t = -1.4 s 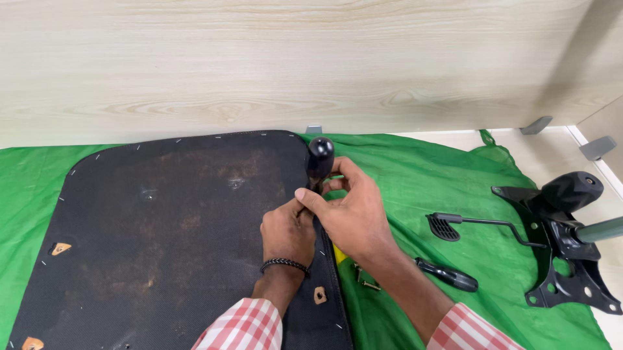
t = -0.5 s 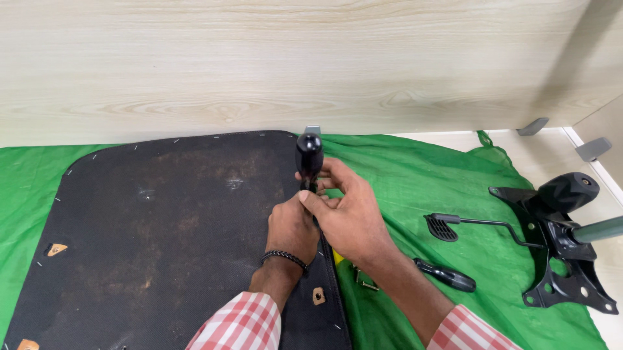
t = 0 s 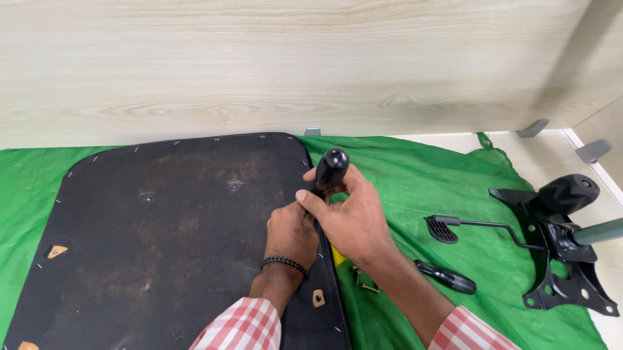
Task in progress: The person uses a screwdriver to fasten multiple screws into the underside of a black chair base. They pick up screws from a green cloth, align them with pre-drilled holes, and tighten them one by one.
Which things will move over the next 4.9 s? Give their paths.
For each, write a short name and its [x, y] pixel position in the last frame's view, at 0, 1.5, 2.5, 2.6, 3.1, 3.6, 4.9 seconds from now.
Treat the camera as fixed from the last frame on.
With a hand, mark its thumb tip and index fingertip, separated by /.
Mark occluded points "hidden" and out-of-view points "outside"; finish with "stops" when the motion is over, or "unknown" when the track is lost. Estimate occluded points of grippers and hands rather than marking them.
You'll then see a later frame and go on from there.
black-handled screwdriver: [328, 176] [306, 164] [318, 175] [312, 169] [319, 171] [316, 169] [311, 167]
left hand: [311, 207]/[311, 216] [310, 209]/[315, 202] [307, 210]/[312, 217] [308, 208]/[316, 204] [308, 206]/[308, 210] stops
right hand: [301, 196]/[308, 179] [300, 189]/[295, 165] [299, 195]/[305, 179] [304, 197]/[302, 175] [300, 193]/[316, 180] [301, 192]/[302, 179] [302, 194]/[304, 179]

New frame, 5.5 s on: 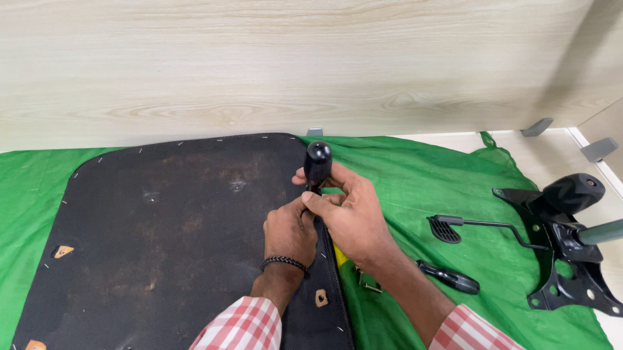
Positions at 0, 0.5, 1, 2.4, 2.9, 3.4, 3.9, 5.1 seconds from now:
black-handled screwdriver: [316, 170] [312, 171] [327, 173] [327, 178] stops
left hand: [310, 209]/[316, 207] [311, 209]/[310, 215] [316, 209]/[316, 213] [320, 214]/[313, 214] [318, 213]/[312, 213] [318, 214]/[311, 215] [321, 213]/[312, 211] [312, 218]/[310, 218]
right hand: [305, 195]/[301, 173] [303, 198]/[306, 182] [302, 199]/[320, 182] [306, 201]/[319, 189] [304, 201]/[320, 192] [306, 200]/[321, 191] [303, 198]/[320, 191] [305, 201]/[316, 188]

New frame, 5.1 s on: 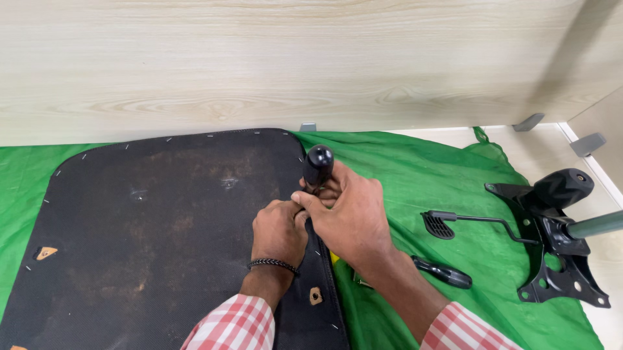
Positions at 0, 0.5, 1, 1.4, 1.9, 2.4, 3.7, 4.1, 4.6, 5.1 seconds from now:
black-handled screwdriver: [316, 172] [324, 166] [312, 164] [306, 175] [319, 171] [324, 178] [317, 204] [325, 198] [321, 194] [312, 209]
right hand: [298, 194]/[309, 182] [298, 188]/[319, 186] [316, 190]/[313, 120] [299, 198]/[297, 148] [302, 185]/[316, 146] [298, 188]/[327, 167] [317, 220]/[328, 190] [324, 212]/[340, 188] [313, 201]/[345, 194] [325, 219]/[340, 212]

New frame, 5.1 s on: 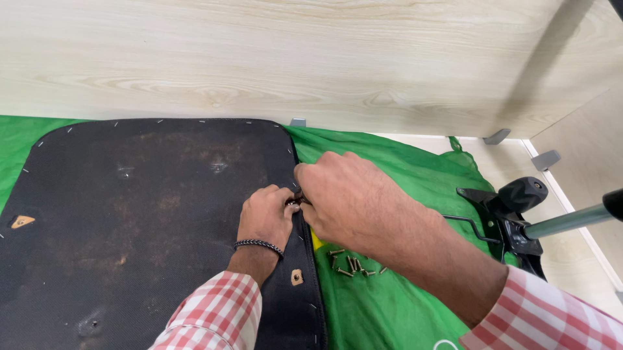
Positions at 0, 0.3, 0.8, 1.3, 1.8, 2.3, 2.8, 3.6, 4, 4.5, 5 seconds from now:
black-handled screwdriver: [301, 197] [302, 194] [304, 188] [309, 179] [303, 186] [298, 192] [301, 194] [331, 195] [345, 195] [387, 254] [407, 280]
left hand: [295, 205]/[291, 201] [294, 204]/[291, 200] [290, 201]/[290, 199] [294, 205]/[292, 200] [293, 204]/[288, 208] [292, 201]/[288, 208] [296, 204]/[292, 203] [294, 207]/[290, 202] [294, 208]/[290, 200] [292, 234]/[290, 195] [337, 264]/[328, 224]
right hand: [313, 208]/[327, 202] [306, 202]/[326, 201] [303, 198]/[330, 197] [293, 183]/[328, 175] [293, 193]/[323, 183] [302, 204]/[326, 186] [313, 205]/[330, 200] [303, 193]/[330, 194] [337, 197]/[363, 199] [399, 256]/[398, 267] [407, 297]/[409, 296]

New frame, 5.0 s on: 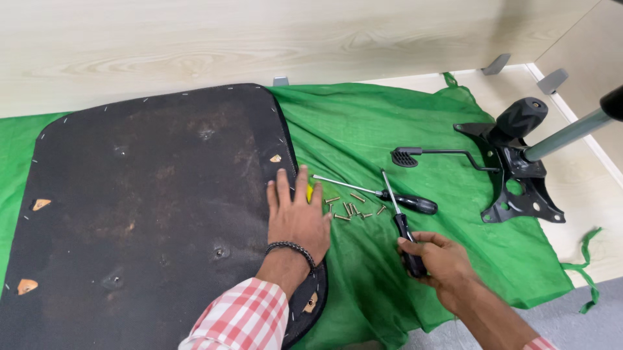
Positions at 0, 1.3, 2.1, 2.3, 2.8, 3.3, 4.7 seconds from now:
black-handled screwdriver: [402, 226] [397, 236] [361, 234] [347, 239] [345, 254] [346, 253] [330, 225]
brass screw: hidden hidden [273, 193] [268, 195] [285, 217] stops
left hand: [329, 216]/[317, 180] [373, 209]/[366, 203] [270, 185]/[270, 182] [267, 184]/[265, 182] [282, 209]/[282, 201] [287, 217]/[285, 209] [287, 219]/[288, 209]
right hand: [403, 241]/[406, 241] [406, 259]/[412, 251] [375, 254]/[372, 257] [360, 261]/[359, 263] [356, 275]/[356, 281] [359, 281]/[369, 272] [333, 244]/[348, 214]

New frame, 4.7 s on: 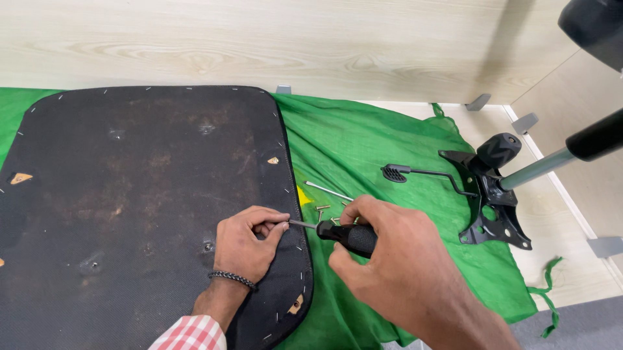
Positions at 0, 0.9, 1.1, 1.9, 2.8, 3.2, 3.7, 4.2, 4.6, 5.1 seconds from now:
black-handled screwdriver: [333, 231] [335, 231] [335, 227] [327, 214] [312, 205] [313, 195] [316, 202] [316, 196] [320, 196] [327, 202]
left hand: [285, 225]/[287, 215] [286, 226]/[287, 215] [285, 225]/[285, 213] [288, 229]/[287, 217] [293, 224]/[286, 219] [293, 221]/[292, 213] [287, 223]/[291, 212] [296, 219]/[293, 212] [291, 221]/[294, 211] [292, 223]/[295, 212]
right hand: [336, 249]/[350, 223] [340, 248]/[349, 221] [342, 245]/[343, 214] [327, 223]/[340, 210] [307, 219]/[309, 196] [295, 203]/[334, 197] [317, 221]/[327, 183] [304, 205]/[356, 202] [322, 206]/[313, 164] [316, 215]/[342, 201]

